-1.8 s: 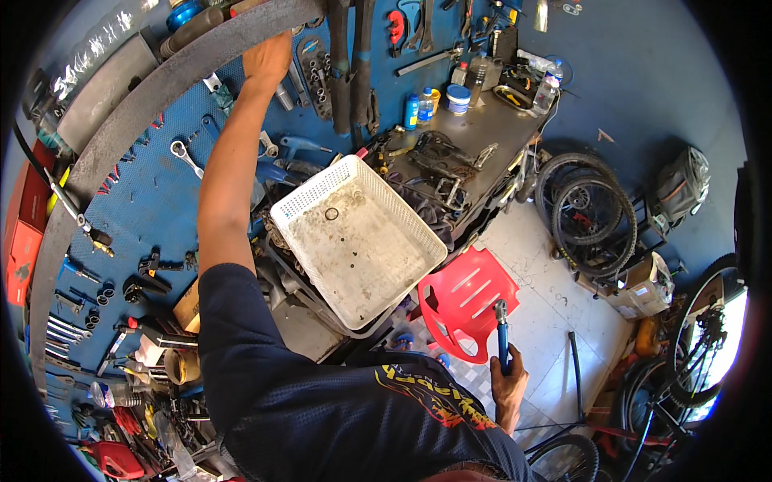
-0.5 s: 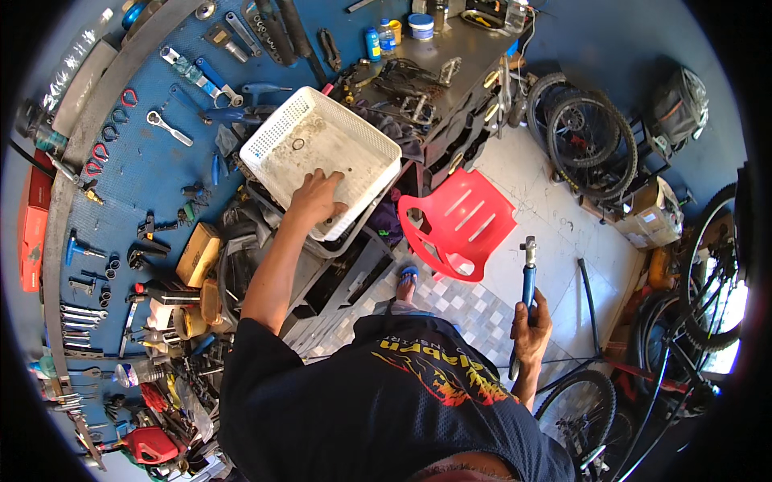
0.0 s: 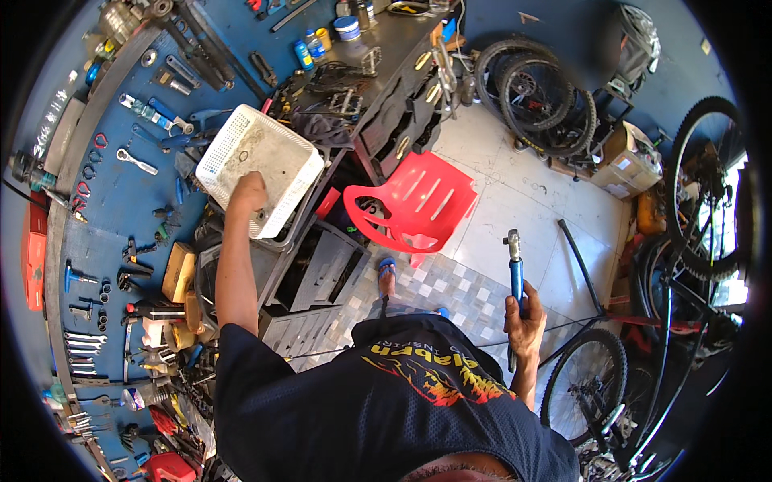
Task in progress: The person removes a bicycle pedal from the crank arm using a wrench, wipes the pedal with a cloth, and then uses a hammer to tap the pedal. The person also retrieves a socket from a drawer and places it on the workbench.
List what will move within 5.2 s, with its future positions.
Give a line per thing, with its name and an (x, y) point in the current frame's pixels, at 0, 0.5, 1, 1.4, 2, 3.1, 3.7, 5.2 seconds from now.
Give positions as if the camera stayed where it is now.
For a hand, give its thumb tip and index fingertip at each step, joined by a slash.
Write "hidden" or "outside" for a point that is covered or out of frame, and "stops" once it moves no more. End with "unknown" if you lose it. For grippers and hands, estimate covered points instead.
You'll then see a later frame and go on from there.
blue-handled torque wrench: (516, 293) (548, 313) (544, 314) (522, 284) (480, 188) (442, 105) (467, 111) (470, 109)
silver socket tool: (258, 214) (259, 208) (253, 191) (248, 175) (240, 147) (395, 126) (326, 186) hidden
dark cloth rag: (321, 128) (321, 128) (321, 128) (321, 128) (321, 128) (321, 128) (321, 128) (323, 154)
left hand: (266, 197)/(263, 195) (277, 191)/(264, 182) (267, 162)/(249, 143) (250, 154)/(236, 135) (246, 140)/(243, 138) (381, 127)/(389, 128) (304, 174)/(310, 179) (313, 168)/(311, 173)
right hand: (509, 299)/(520, 285) (542, 313)/(551, 299) (537, 315)/(545, 302) (513, 284)/(522, 274) (473, 190)/(478, 187) (430, 110)/(417, 87) (455, 110)/(448, 91) (456, 107)/(455, 104)

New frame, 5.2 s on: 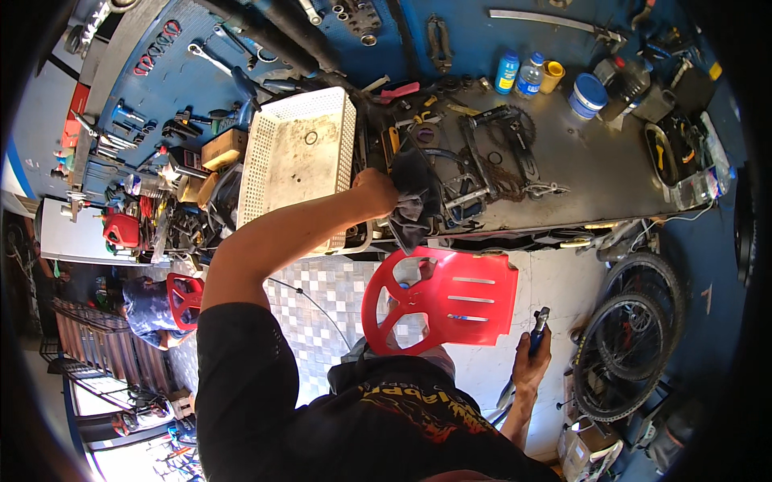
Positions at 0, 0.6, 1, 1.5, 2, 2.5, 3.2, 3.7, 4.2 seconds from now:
blue-handled torque wrench: (532, 349) (521, 354) (528, 354) (485, 333) (437, 382) (430, 406) (370, 362) (360, 179) (370, 160)
white plastic basket: (298, 164) (298, 164) (298, 164) (307, 167) (393, 159) (417, 152) (412, 146) stops
stack of brake rotors: hidden hidden hidden hidden (277, 148) (277, 148) (309, 139) (295, 142) (297, 142)
left hand: (380, 205)/(377, 202) (376, 225)/(374, 224) (381, 239)/(378, 231) (259, 206)/(253, 203) (327, 189)/(329, 181) (363, 183)/(358, 176) (300, 148)/(295, 144) (298, 149)/(290, 140) (287, 147)/(287, 134)
right hand: (528, 334)/(539, 322) (517, 337)/(526, 327) (525, 335)/(534, 326) (473, 325)/(480, 306) (435, 359)/(444, 349) (433, 382)/(442, 373) (368, 336)/(381, 329) (340, 173)/(366, 170) (350, 154)/(369, 153)

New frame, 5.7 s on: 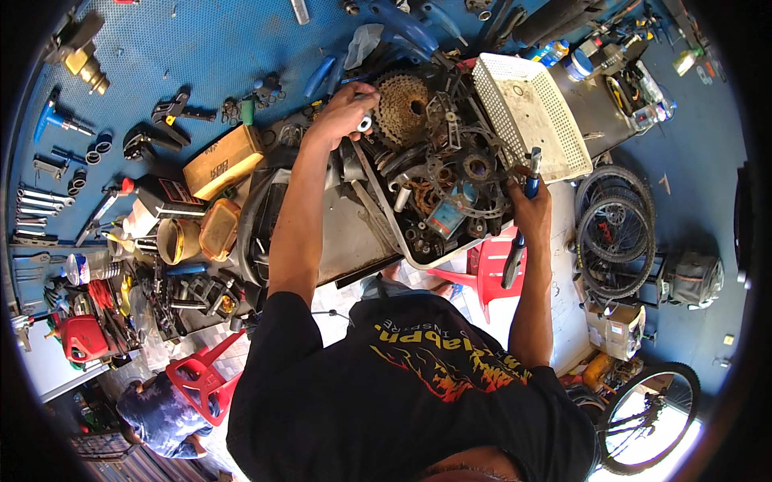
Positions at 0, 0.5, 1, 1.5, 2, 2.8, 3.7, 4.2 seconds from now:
blue-handled torque wrench: (526, 211) (527, 201) (528, 201) (527, 204) (528, 200) (523, 212) (536, 210) (562, 257)
silver socket tool: (363, 122) (359, 120) (365, 119) hidden hidden hidden hidden (290, 145)
stack of brake rotors: (475, 169) (470, 166) (464, 158) (476, 169) (475, 170) (473, 172) (454, 160) (454, 160)
rusty cassette sprocket: (404, 110) (404, 106) (409, 104) (431, 105) (441, 105) (426, 100) (399, 114) (399, 114)
black rubber inner tube: (257, 199) (257, 199) (257, 199) (257, 199) (257, 199) (257, 199) (262, 188) (253, 218)
left hand: (376, 96)/(370, 94) (366, 89)/(370, 89) (382, 88)/(382, 90) (463, 150)/(455, 131) (489, 153)/(478, 136) (435, 136)/(415, 113) (324, 167)/(321, 144) (318, 129)/(313, 124)
right hand: (512, 181)/(518, 171) (511, 173)/(520, 159) (507, 169)/(517, 156) (507, 168)/(513, 166) (514, 170)/(516, 166) (510, 177)/(514, 172) (535, 166)/(531, 162) (568, 214)/(561, 208)

